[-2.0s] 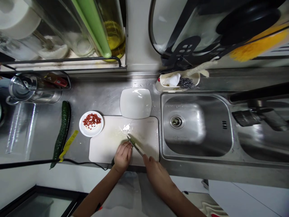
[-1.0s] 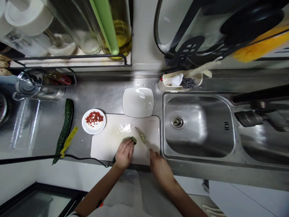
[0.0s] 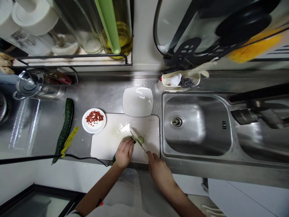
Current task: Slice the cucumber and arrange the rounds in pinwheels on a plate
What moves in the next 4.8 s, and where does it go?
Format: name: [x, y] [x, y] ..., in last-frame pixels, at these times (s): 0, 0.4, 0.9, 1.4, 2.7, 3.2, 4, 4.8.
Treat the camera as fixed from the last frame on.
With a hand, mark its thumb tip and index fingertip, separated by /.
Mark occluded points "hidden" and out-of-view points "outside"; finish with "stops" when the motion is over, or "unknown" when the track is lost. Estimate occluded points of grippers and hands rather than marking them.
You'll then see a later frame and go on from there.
kitchen knife: [143, 146] [141, 149] [143, 150] [142, 151] [140, 156] [140, 156] [139, 153] [138, 150]
left hand: [132, 146]/[135, 141] [131, 146]/[133, 143] [139, 148]/[140, 146] [126, 143]/[128, 139] [129, 148]/[132, 144] stops
right hand: [154, 161]/[148, 155] [152, 162]/[146, 155] [152, 160]/[146, 150] [156, 167]/[147, 155] [153, 172]/[144, 159] [154, 172]/[144, 160] [151, 166]/[143, 159] [147, 162]/[141, 157]

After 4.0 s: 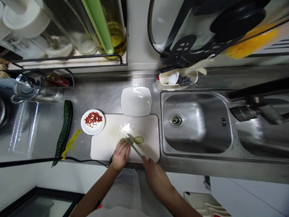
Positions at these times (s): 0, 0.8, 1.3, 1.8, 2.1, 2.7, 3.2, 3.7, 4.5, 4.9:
kitchen knife: [139, 153] [137, 150] [135, 147] [137, 147] [140, 156] [141, 157] [140, 156] [138, 153] [135, 148] [135, 147]
right hand: [151, 166]/[143, 159] [147, 162]/[141, 157] [144, 157]/[139, 154] [146, 159]/[140, 154] [153, 169]/[145, 162] [153, 170]/[146, 165] [152, 168]/[145, 164] [150, 166]/[143, 162] [143, 157]/[140, 156] [144, 157]/[139, 153]

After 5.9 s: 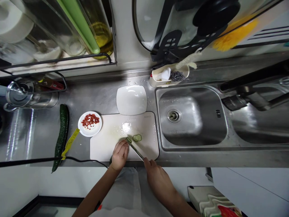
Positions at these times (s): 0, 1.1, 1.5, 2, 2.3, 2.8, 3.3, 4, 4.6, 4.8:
kitchen knife: [140, 156] [137, 151] [135, 149] [134, 147] [138, 145] [138, 152] [139, 155] [138, 154] [137, 151] [136, 150]
right hand: [153, 168]/[145, 162] [149, 162]/[142, 160] [145, 158]/[140, 157] [143, 155]/[139, 154] [148, 155]/[142, 151] [150, 165]/[143, 160] [152, 167]/[145, 161] [151, 166]/[143, 161] [148, 162]/[142, 159] [146, 161]/[141, 158]

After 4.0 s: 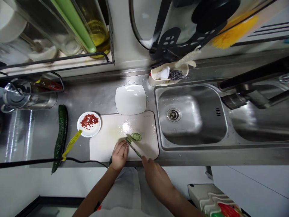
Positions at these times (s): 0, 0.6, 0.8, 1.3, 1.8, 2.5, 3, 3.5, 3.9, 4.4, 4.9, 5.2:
kitchen knife: [138, 154] [136, 151] [136, 150] [134, 147] [134, 146] [139, 156] [139, 155] [138, 154] [137, 152] [135, 150] [133, 147] [133, 146]
right hand: [151, 166]/[143, 161] [148, 162]/[142, 159] [146, 161]/[141, 158] [143, 157]/[139, 156] [143, 155]/[138, 153] [152, 167]/[145, 161] [151, 167]/[144, 162] [150, 165]/[143, 161] [149, 163]/[143, 161] [146, 161]/[141, 160] [143, 156]/[139, 155] [142, 155]/[138, 154]

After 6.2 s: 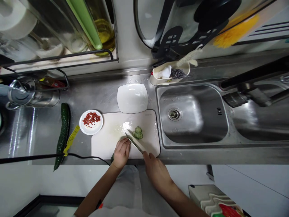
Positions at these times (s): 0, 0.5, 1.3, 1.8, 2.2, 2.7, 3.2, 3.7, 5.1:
kitchen knife: [139, 148] [139, 152] [139, 150] [138, 149] [137, 148] [135, 146] [134, 143] [134, 142] [144, 139]
cut cucumber piece: [121, 149] [121, 148] [121, 149] [121, 149] [122, 148] [121, 148] [121, 148] [120, 149] [93, 149]
left hand: [129, 145]/[131, 141] [128, 145]/[131, 142] [128, 145]/[131, 142] [128, 145]/[131, 142] [128, 145]/[131, 142] [128, 145]/[131, 142] [129, 145]/[132, 141] [129, 146]/[131, 141] [118, 150]/[121, 143]
right hand: [150, 160]/[145, 157] [150, 164]/[145, 159] [151, 162]/[145, 159] [149, 160]/[143, 157] [147, 158]/[142, 158] [145, 156]/[141, 155] [143, 153]/[139, 150] [142, 152]/[139, 147] [151, 150]/[147, 143]

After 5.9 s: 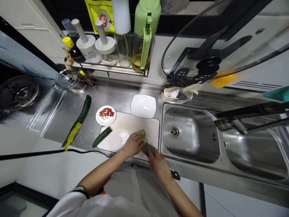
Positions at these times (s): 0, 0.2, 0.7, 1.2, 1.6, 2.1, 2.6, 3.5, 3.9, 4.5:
kitchen knife: [150, 149] [151, 148] [147, 154] [147, 155] [145, 153] [140, 147] [137, 147] [142, 152] stops
single thin cucumber round: hidden hidden hidden hidden [138, 133] [129, 134] [129, 134] [128, 133] [122, 127] [121, 127]
left hand: [145, 144]/[145, 141] [146, 146]/[146, 144] [137, 135]/[137, 130] [141, 134]/[141, 132] [137, 133]/[138, 131] [126, 133]/[128, 133] [126, 133]/[128, 133] [125, 132]/[127, 132] [119, 127]/[120, 126] [138, 135]/[136, 131]
right hand: [153, 158]/[148, 150] [153, 156]/[148, 149] [153, 164]/[149, 160] [153, 165]/[148, 159] [152, 164]/[148, 160] [145, 157]/[143, 154] [143, 155]/[141, 150] [151, 164]/[145, 160] stops

